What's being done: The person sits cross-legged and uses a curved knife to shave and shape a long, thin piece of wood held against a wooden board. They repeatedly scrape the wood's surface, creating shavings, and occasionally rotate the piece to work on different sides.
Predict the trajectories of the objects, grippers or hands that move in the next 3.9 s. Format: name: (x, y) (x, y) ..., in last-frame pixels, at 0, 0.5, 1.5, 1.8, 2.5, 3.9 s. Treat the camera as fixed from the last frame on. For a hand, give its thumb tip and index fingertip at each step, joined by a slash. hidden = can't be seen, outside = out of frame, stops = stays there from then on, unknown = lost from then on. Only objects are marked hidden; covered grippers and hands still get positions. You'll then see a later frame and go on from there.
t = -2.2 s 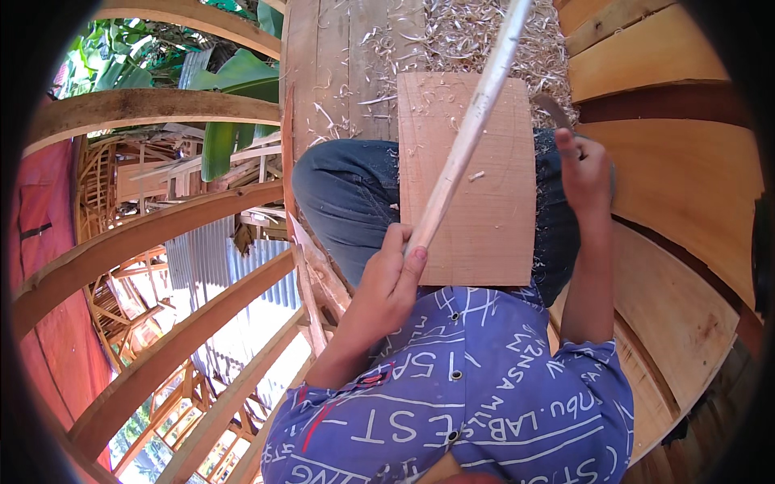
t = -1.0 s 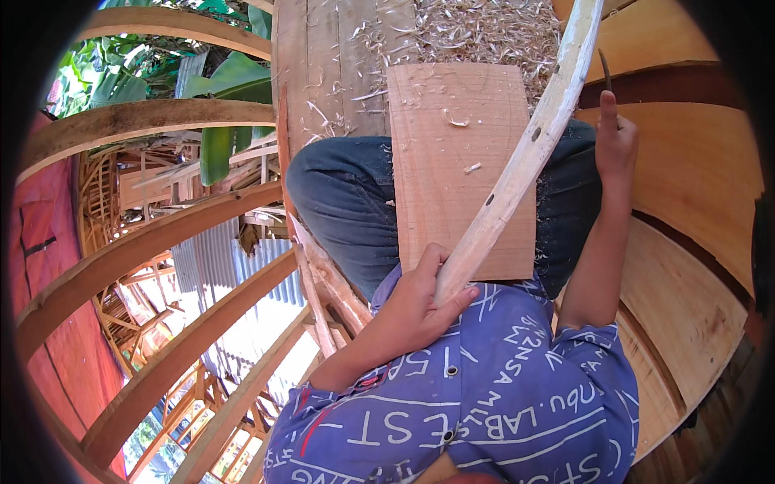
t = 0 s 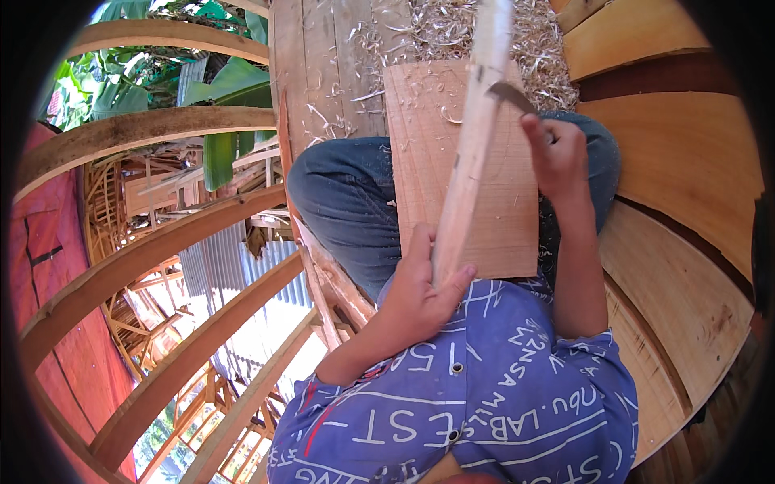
long thin pale wooden stick: (480, 106) (480, 100) (489, 108) (458, 87) (463, 97) (475, 102)
curved knife: (526, 106) (489, 178) (594, 92) (484, 193) (500, 160) (483, 199)
left hand: (473, 265)/(449, 239) (465, 250)/(458, 231) (466, 274)/(447, 253) (454, 236)/(425, 209) (458, 248)/(424, 217) (461, 254)/(442, 227)
right hand: (512, 122)/(545, 149) (473, 195)/(518, 196) (584, 105)/(596, 147) (475, 209)/(511, 208) (483, 182)/(541, 173) (469, 218)/(514, 213)

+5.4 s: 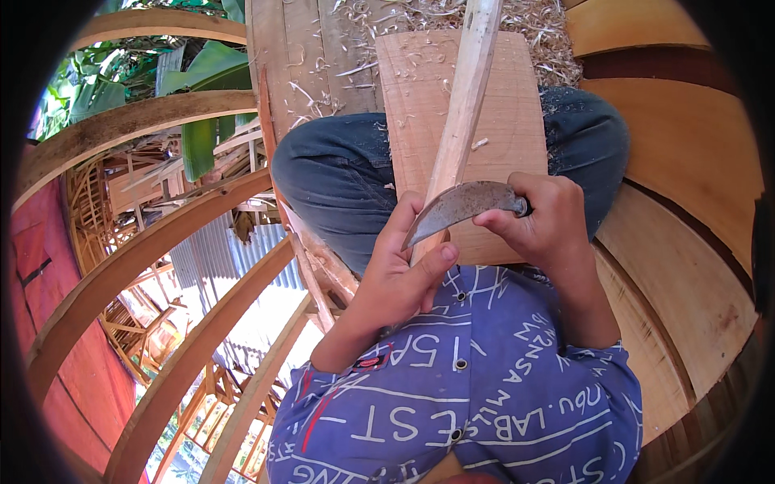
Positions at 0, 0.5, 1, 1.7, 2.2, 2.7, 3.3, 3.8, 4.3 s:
long thin pale wooden stick: (472, 73) (494, 81) (462, 84) (477, 104) (433, 90) (478, 104) (469, 101) stops
curved knife: (482, 197) (533, 106) (472, 189) (516, 99) (454, 221) (540, 84) (485, 190) (501, 143) (553, 92)
left hand: (455, 247)/(445, 218) (475, 259)/(457, 228) (445, 225)/(449, 211) (442, 255)/(457, 250) (435, 262)/(465, 218) (462, 299)/(462, 261) (448, 304)/(450, 264) (463, 308)/(459, 269) (456, 296)/(450, 261)
right hand: (466, 222)/(519, 209) (519, 122)/(569, 144) (472, 209)/(511, 202) (520, 109)/(557, 137) (455, 237)/(500, 221) (529, 108)/(559, 143) (464, 222)/(531, 196) (482, 172)/(547, 161) (549, 110)/(573, 145)

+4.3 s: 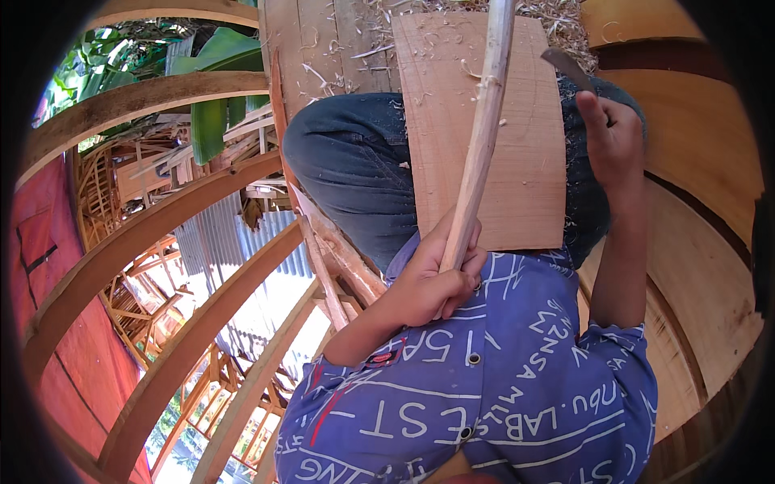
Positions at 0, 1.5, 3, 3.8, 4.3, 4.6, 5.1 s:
long thin pale wooden stick: (492, 82) (533, 101) (512, 72) (514, 82) (451, 67) (452, 41) (474, 53)
curved knife: (576, 75) (589, 34) (539, 102) (561, 54) (569, 65) (487, 146) (505, 106)
left hand: (475, 280)/(469, 244) (490, 285)/(490, 255) (486, 239)/(468, 207) (486, 265)/(472, 233) (462, 227)/(436, 199) (453, 197)/(415, 166) (462, 217)/(428, 184)
right hand: (574, 91)/(595, 132) (585, 43)/(603, 88) (524, 119)/(567, 131) (555, 60)/(587, 89) (569, 80)/(577, 117) (484, 164)/(519, 159) (496, 122)/(551, 130)

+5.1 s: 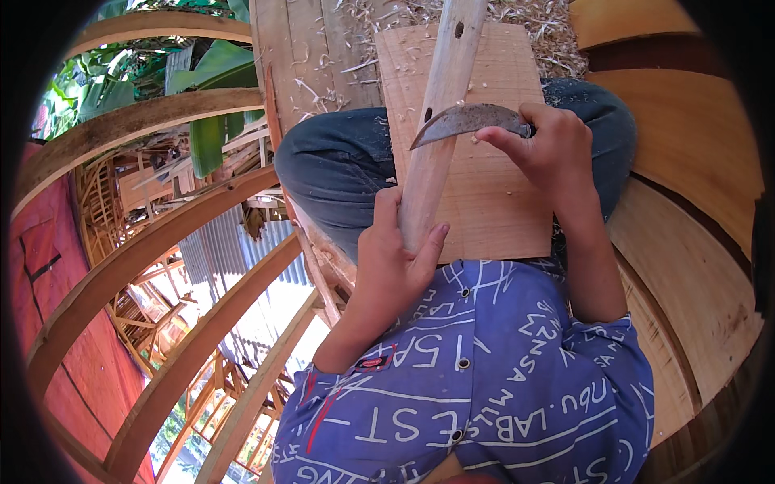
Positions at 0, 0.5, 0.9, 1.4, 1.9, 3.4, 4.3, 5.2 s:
long thin pale wooden stick: (452, 68) (475, 97) (466, 75) (522, 116) (457, 76) (480, 69) (489, 13) (461, 45)
curved knife: (484, 117) (539, 70) (513, 102) (575, 70) (494, 134) (538, 60) (506, 94) (492, 92)
left hand: (445, 228)/(411, 198) (456, 252)/(426, 220) (457, 240)/(425, 208) (473, 267)/(450, 231) (457, 241)/(422, 207) (473, 236)/(441, 202) (457, 176)/(437, 159) (426, 207)/(407, 202)
right hand: (475, 134)/(532, 138) (536, 85)/(567, 122) (504, 118)/(552, 144) (569, 87)/(593, 126) (481, 155)/(538, 151) (527, 79)/(552, 111) (503, 125)/(523, 139) (497, 109)/(539, 116)

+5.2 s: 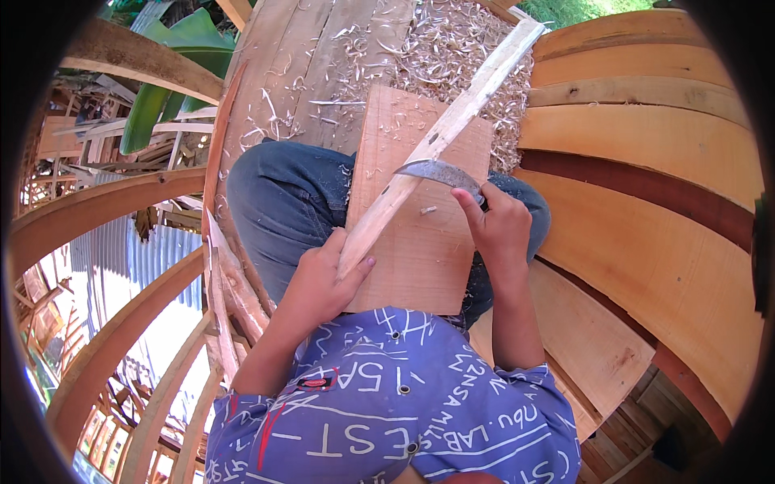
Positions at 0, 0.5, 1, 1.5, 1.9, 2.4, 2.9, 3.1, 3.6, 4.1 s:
long thin pale wooden stick: (446, 129) (431, 89) (527, 155) (476, 177) (486, 179) (480, 175) stops
curved knife: (451, 175) (489, 172) (499, 200) (496, 174) (514, 168) (508, 155) (494, 162) (497, 166) (500, 172) (499, 166)
left hand: (368, 261)/(347, 253) (355, 249)/(342, 250) (450, 278)/(423, 260) unknown
right hand: (453, 192)/(481, 203) (496, 189)/(494, 201) (473, 203)/(461, 190) (462, 204)/(446, 193) (478, 193)/(460, 181) (482, 176)/(460, 170) (468, 187)/(447, 178) (475, 194)/(456, 185) (474, 206)/(452, 197) (470, 206)/(452, 199)

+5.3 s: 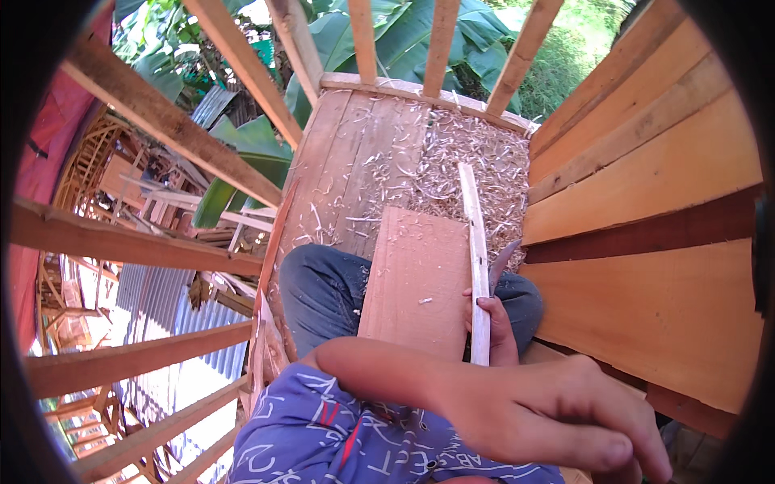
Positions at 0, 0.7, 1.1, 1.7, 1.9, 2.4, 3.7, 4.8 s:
long thin pale wooden stick: (478, 257) (472, 277) (472, 273) (451, 232) (433, 235) (444, 241) (443, 249) (454, 262)
curved knife: (496, 271) (489, 271) (491, 263) (452, 293) (441, 297) (464, 267) (441, 291) (471, 269)
left hand: outside outside (444, 324)/(437, 267) (429, 331)/(425, 309) (421, 327)/(419, 304) (410, 342)/(405, 319) (409, 347)/(401, 331) (382, 351)/(383, 335)
right hand: (478, 299)/(460, 293) (469, 303)/(454, 297) (470, 299)/(455, 293) (441, 303)/(435, 311) (442, 305)/(450, 318) (469, 272)/(494, 287) (447, 297)/(470, 305) (473, 287)/(486, 297)

